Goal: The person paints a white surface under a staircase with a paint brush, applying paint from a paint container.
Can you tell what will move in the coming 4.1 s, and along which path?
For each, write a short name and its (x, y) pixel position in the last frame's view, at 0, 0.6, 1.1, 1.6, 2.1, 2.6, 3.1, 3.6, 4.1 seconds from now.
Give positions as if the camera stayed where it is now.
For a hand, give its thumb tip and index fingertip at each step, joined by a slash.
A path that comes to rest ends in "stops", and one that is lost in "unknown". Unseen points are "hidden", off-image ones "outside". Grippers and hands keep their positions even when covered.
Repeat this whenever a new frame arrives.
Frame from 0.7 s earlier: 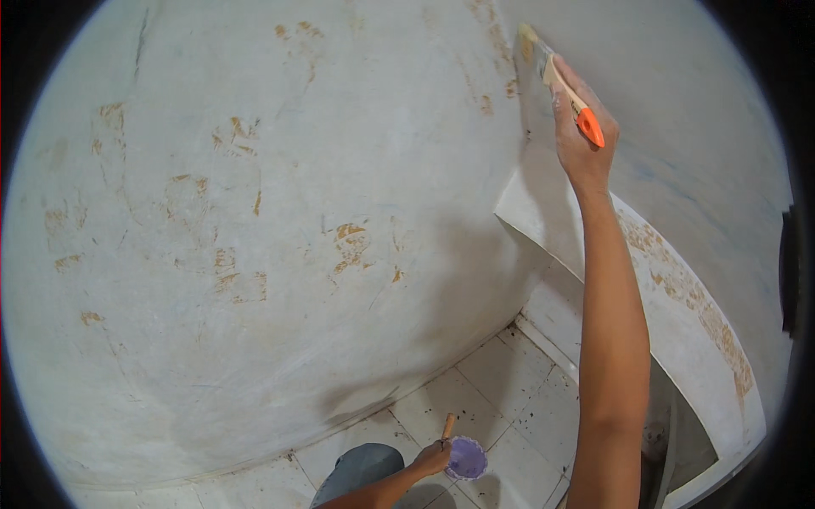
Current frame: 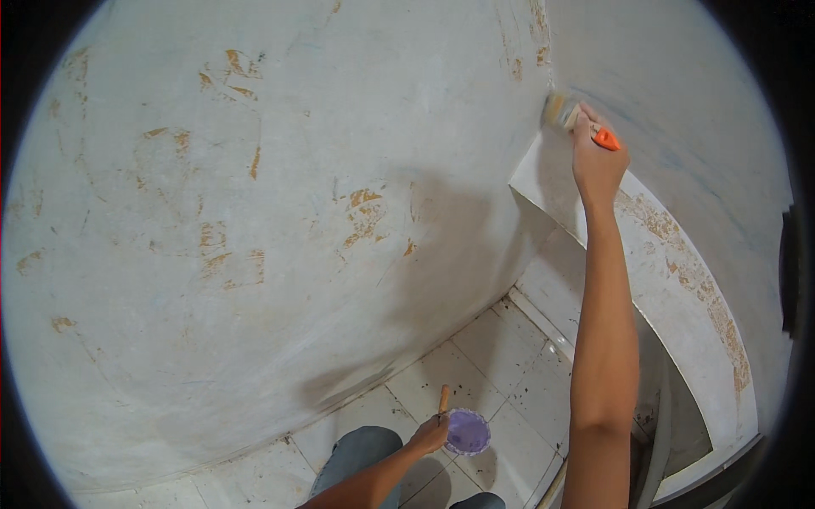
paint brush with orange-tipped handle: (581, 123) (542, 192) (514, 173) (508, 190) (445, 269) (632, 281) (505, 417) (490, 476) outside
purple paint container with wooden stick: (466, 430) (460, 418) (452, 427) (454, 436) (439, 424) (432, 421) (426, 418) (450, 434) (425, 472)
left hand: (446, 415)/(443, 422) (439, 406)/(437, 412) (434, 412)/(430, 414) (437, 418)/(431, 424) (428, 410)/(424, 410) (450, 393)/(464, 401) (414, 417)/(415, 406) (452, 419)/(445, 418) (449, 451)/(432, 446)
right hand: (583, 117)/(582, 113) (542, 192)/(539, 188) (507, 187)/(517, 163) (495, 210)/(482, 188) (463, 273)/(451, 259) (630, 293)/(628, 286) (499, 417)/(501, 419) (489, 482)/(486, 478) outside

